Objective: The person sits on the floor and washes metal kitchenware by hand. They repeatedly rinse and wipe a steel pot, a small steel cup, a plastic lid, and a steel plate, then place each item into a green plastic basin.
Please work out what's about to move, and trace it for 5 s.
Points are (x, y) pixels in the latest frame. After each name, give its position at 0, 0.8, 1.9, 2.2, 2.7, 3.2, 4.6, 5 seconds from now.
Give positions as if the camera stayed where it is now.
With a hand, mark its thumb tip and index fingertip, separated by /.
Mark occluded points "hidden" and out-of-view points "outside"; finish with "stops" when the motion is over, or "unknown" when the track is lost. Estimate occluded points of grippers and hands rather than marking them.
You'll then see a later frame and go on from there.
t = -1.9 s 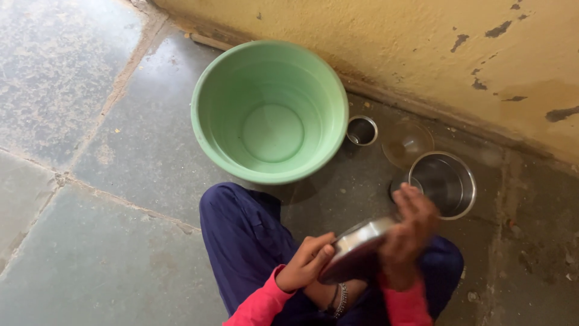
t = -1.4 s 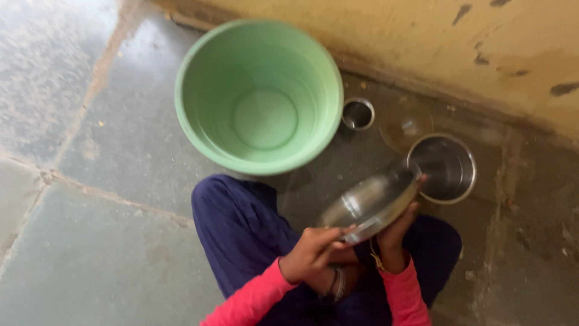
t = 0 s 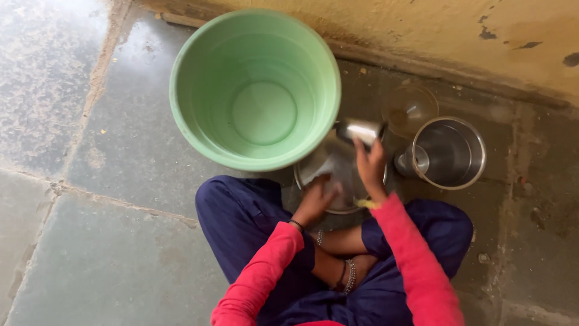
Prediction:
round steel plate: (337, 172) (391, 146) stops
small steel cup: (361, 132) (340, 185) (340, 198) (321, 171) (316, 106) stops
clear domed plastic lid: (410, 110) (410, 110) (410, 110) (410, 110) (410, 110) (402, 122) (362, 192) (355, 198)
left hand: (339, 187)/(330, 173) (339, 195)/(322, 171) (332, 217)/(328, 205) (287, 184)/(289, 170) (260, 161)/(257, 133) (323, 188)/(336, 186) (325, 190)/(324, 193) (330, 197)/(327, 199)
right hand: (357, 140)/(360, 136) (321, 212)/(322, 205) (322, 220)/(338, 183) (365, 193)/(347, 182) (340, 194)/(339, 182) (368, 138)/(376, 129) (372, 193)/(370, 176) (357, 205)/(349, 182)

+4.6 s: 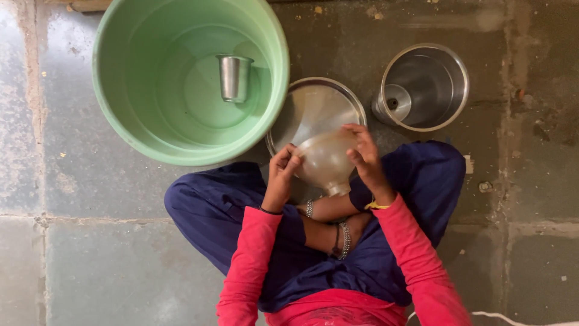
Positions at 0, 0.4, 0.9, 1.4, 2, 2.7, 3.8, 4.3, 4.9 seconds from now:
clear domed plastic lid: (327, 161) (317, 174) (202, 111) (214, 125) stops
steel pot with black base: (422, 89) (422, 89) (422, 89) (422, 89) (405, 124) (335, 171) (332, 156) (359, 152) (333, 182)
left hand: (303, 156)/(305, 159) (307, 166)/(306, 167) (188, 157)/(197, 137) (197, 142)/(188, 124) (318, 149)/(328, 139) (283, 145)/(308, 138) (276, 143)/(297, 132) (287, 139)/(314, 135) (327, 177)/(317, 180)
right hand: (352, 150)/(348, 130) (333, 170)/(324, 144) (351, 154)/(354, 129) (377, 146)/(389, 127) (402, 158)/(403, 153) (317, 225)/(323, 198) (320, 223)/(321, 191) (367, 194)/(376, 184) (363, 193)/(385, 137)

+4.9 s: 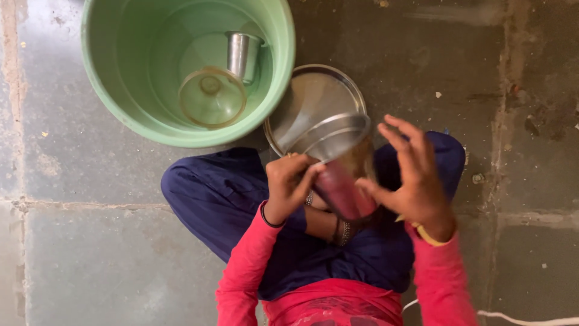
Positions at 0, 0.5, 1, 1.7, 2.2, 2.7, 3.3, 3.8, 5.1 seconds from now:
round steel plate: (314, 109) (314, 109) (314, 109) (314, 109) (314, 109) (312, 126) (384, 160) (379, 223) (349, 210)
steel pot with black base: (337, 168) (342, 155) (341, 153) (300, 107) (146, 31) (151, 42) stops
left hand: (325, 167)/(315, 169) (321, 165)/(317, 161) (306, 154)/(306, 163) (280, 157)/(273, 141) (185, 65)/(189, 60) (217, 79)/(215, 58) (294, 151)/(294, 127) (295, 172)/(299, 138) (285, 180)/(274, 131)
right hand: (361, 183)/(386, 127) (326, 194)/(334, 142) (316, 198)/(315, 149) (351, 145)/(382, 96) (338, 157)/(344, 123) (350, 130)/(364, 124) (434, 118)/(441, 116) (305, 161)/(324, 122) (287, 238)/(280, 189)

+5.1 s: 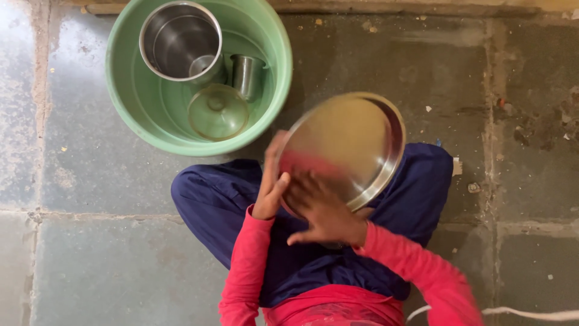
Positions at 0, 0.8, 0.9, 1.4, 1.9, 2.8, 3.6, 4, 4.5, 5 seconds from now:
round steel plate: (342, 156) (330, 147) (325, 146) (295, 106) (228, 24) (247, 1) (230, 31) (224, 59) stops
clear domed plastic lid: (218, 111) (218, 111) (218, 111) (218, 111) (218, 111) (218, 111) (218, 111) (218, 111) (207, 123) (248, 188)
left hand: (288, 176)/(277, 135) (264, 173)/(277, 161) (261, 173)/(275, 158) (246, 152)/(256, 169) (179, 84)/(194, 84) (258, 72)/(242, 47) (249, 72)/(214, 45) (234, 108)/(231, 104) (219, 112)/(196, 103) (228, 174)/(250, 146)
right hand: (289, 238)/(282, 190) (291, 223)/(291, 185) (312, 214)/(313, 172) (293, 212)/(293, 177) (317, 177)/(312, 154) (312, 175)/(309, 156) (308, 177)/(307, 158) (307, 178)/(306, 158) (306, 178)/(306, 158) (339, 174)/(333, 136)

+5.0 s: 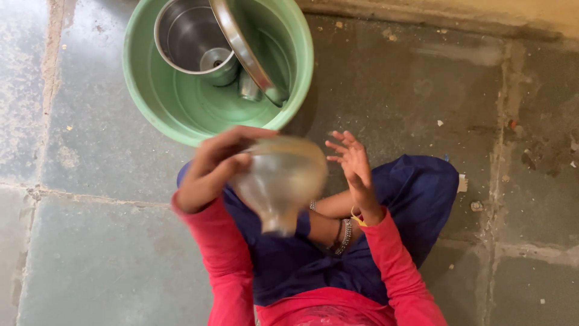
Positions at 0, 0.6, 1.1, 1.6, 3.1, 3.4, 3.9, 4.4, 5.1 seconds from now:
round steel plate: (251, 47) (251, 47) (251, 47) (251, 47) (251, 47) (251, 47) (235, 76) (244, 53) (394, 168)
clear domed plastic lid: (279, 179) (348, 153) (342, 152) (349, 142) (338, 148) (362, 66) (354, 59) stops
left hand: (243, 164)/(267, 139) (319, 159)/(326, 129) (307, 154)/(328, 152) (333, 173)/(334, 187) (302, 143)/(299, 125) (310, 155)/(314, 142) (213, 101)/(192, 101) (215, 102)/(199, 106) (309, 148)/(288, 101)
right hand: (349, 175)/(345, 137) (319, 196)/(323, 170) (324, 192)/(321, 175) (358, 177)/(354, 159) (365, 150)/(366, 148) (349, 101)/(348, 84) (345, 120)/(347, 93) (349, 132)/(364, 106) (402, 224)/(406, 207)

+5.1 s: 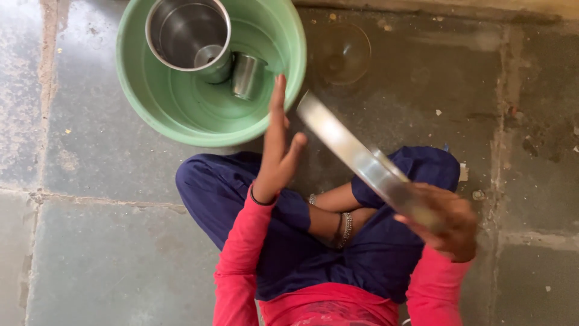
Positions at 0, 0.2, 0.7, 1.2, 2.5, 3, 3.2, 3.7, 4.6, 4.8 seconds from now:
round steel plate: (369, 163) (354, 129) (330, 149) (326, 153) (353, 142) (354, 142) (345, 137) (417, 148) (414, 71) (413, 75)
left hand: (297, 144)/(275, 97) (300, 167)/(325, 144) (267, 204)/(287, 171) (263, 195)/(287, 165) (266, 173)/(287, 170) (280, 176)/(286, 189) (271, 172)/(281, 184) (367, 209)/(377, 191) (352, 196)/(360, 176) (323, 174)/(327, 159)
right hand: (394, 217)/(397, 201) (334, 205)/(326, 181) (336, 241)/(326, 195) (312, 244)/(302, 209) (294, 213)/(290, 183) (290, 222)/(290, 187) (323, 192)/(339, 160) (450, 175)/(465, 147) (434, 101)/(438, 98) (438, 101)/(447, 96)

